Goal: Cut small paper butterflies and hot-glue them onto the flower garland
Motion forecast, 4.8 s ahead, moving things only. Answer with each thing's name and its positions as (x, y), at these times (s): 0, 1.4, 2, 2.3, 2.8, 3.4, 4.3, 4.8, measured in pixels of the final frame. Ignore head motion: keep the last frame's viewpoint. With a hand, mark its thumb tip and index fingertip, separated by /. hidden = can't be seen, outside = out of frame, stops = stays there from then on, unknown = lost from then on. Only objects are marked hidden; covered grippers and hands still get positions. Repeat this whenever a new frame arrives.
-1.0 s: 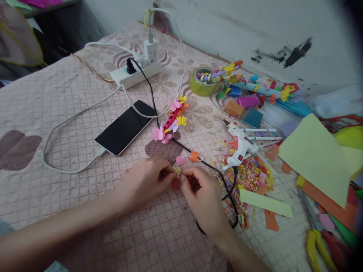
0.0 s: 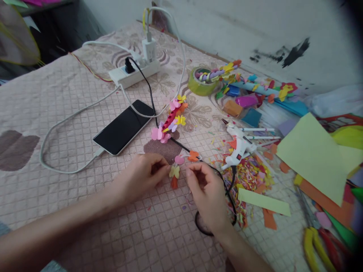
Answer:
left hand: (169, 168)/(167, 175) (172, 166)/(170, 165) (171, 171)/(169, 171) (168, 170)/(168, 171) (168, 170)/(168, 174) (169, 172)/(171, 175) (170, 171)/(172, 175) (168, 165)/(170, 168)
right hand: (189, 172)/(187, 174) (212, 161)/(209, 164) (186, 178)/(181, 181) (184, 177)/(178, 178) (184, 176)/(178, 177) (182, 177)/(176, 177) (186, 176)/(178, 177) (211, 158)/(206, 157)

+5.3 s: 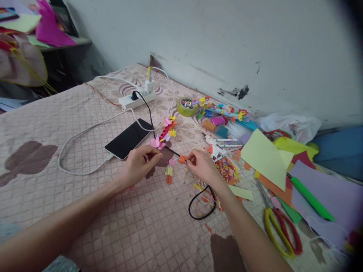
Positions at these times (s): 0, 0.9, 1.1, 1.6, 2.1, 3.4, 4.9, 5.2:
string of paper butterflies: (172, 163) (211, 154) (249, 145) hidden hidden hidden hidden hidden
left hand: (161, 156)/(160, 159) (148, 146)/(148, 147) (144, 144)/(146, 142) (138, 138)/(139, 138) (135, 138)/(137, 136) (136, 137)/(138, 134) (186, 166)/(183, 150) (244, 226)/(232, 187)
right hand: (190, 161)/(189, 161) (243, 127)/(233, 131) (308, 100)/(288, 108) unknown

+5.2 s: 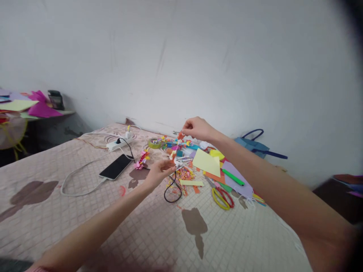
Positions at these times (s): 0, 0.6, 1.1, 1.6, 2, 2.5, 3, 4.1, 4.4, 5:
string of paper butterflies: (175, 148) (150, 174) (153, 171) stops
pale yellow paper strip: (192, 183) (192, 183) (192, 183) (192, 183) (190, 181) (201, 184) (208, 167) (186, 196) (184, 200) (191, 174)
left hand: (176, 168)/(175, 163) (153, 196)/(153, 201) (145, 188)/(146, 188) (183, 203)/(185, 204) (196, 201)/(196, 204) (193, 201)/(194, 205) (188, 188)/(189, 187) (186, 208)/(186, 202) (186, 201)/(187, 200) (184, 175)/(184, 171)
right hand: (185, 133)/(185, 135) (156, 162)/(157, 164) (187, 152)/(188, 153) (204, 185)/(201, 182) (204, 185)/(199, 185) (204, 184)/(201, 184) (210, 180)/(208, 177) (197, 185)/(196, 189) (189, 197)/(191, 195) (202, 174)/(201, 174)

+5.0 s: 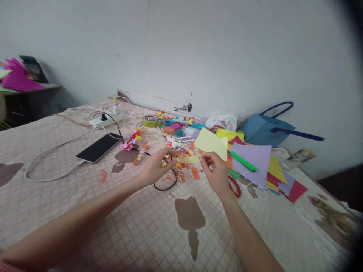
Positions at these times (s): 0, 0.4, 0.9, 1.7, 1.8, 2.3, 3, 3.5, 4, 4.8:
pale yellow paper strip: (188, 159) (190, 169) (190, 175) (188, 174) (187, 174) (187, 171) (190, 172) stops
left hand: (177, 161)/(178, 155) (185, 177)/(183, 170) (180, 183)/(187, 181) (183, 182)/(179, 175) (183, 183)/(179, 175) (185, 182)/(180, 187) (184, 179)/(182, 186) (185, 181)/(181, 188) (183, 175)/(182, 184) (185, 179)/(179, 186)
right hand: (203, 159)/(201, 159) (200, 163)/(199, 163) (188, 171)/(188, 174) (187, 171)/(184, 177) (184, 175)/(183, 177) (186, 173)/(184, 178) (183, 176)/(182, 178) (187, 172)/(184, 182) (183, 175)/(183, 179) (184, 175)/(181, 181)

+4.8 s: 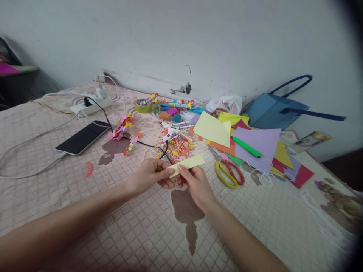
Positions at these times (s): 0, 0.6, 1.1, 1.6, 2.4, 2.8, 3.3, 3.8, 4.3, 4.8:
pale yellow paper strip: (187, 164) (186, 165) (187, 167) (185, 168) (183, 145) (178, 145) (169, 132) (167, 125) (175, 136) (177, 138)
red and yellow scissors: (225, 167) (225, 167) (225, 167) (225, 167) (223, 168) (222, 167) (211, 161) (189, 176) (184, 174) (184, 174)
left hand: (180, 171)/(174, 179) (179, 170)/(172, 178) (176, 166)/(169, 173) (175, 164)/(168, 173) (174, 146)/(168, 152) (169, 147)/(166, 151) (160, 141)/(157, 143) (157, 136)/(155, 138) (165, 144)/(160, 147) (165, 145)/(162, 149)
right hand: (179, 166)/(176, 173) (175, 170)/(171, 172) (179, 166)/(179, 170) (177, 167)/(177, 171) (220, 167)/(228, 165) (221, 167)/(230, 171) (204, 167)/(206, 156) (181, 181)/(185, 181) (179, 177)/(182, 181) (179, 177)/(182, 182)

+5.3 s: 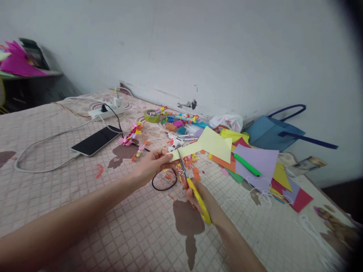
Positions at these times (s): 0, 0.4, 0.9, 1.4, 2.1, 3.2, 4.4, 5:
pale yellow paper strip: (185, 151) (185, 151) (187, 169) stops
red and yellow scissors: (191, 184) (189, 183) (204, 174) (198, 177) (207, 176) (183, 194) (187, 190) (186, 191)
small folded yellow paper piece: hidden hidden (181, 177) (179, 185) (184, 182) (168, 152) (173, 157) (171, 157)
left hand: (175, 156)/(170, 158) (174, 155)/(170, 157) (184, 176)/(178, 179) (183, 180)/(185, 181) (189, 189)/(182, 187) (167, 150)/(165, 150) (173, 160)/(170, 156) (171, 159)/(169, 156)
right hand: (184, 186)/(185, 191) (181, 189)/(188, 194) (193, 176)/(195, 178) (184, 183)/(188, 182) (190, 178)/(195, 178) (191, 183)/(172, 208) (197, 181)/(177, 204) (193, 186)/(179, 206)

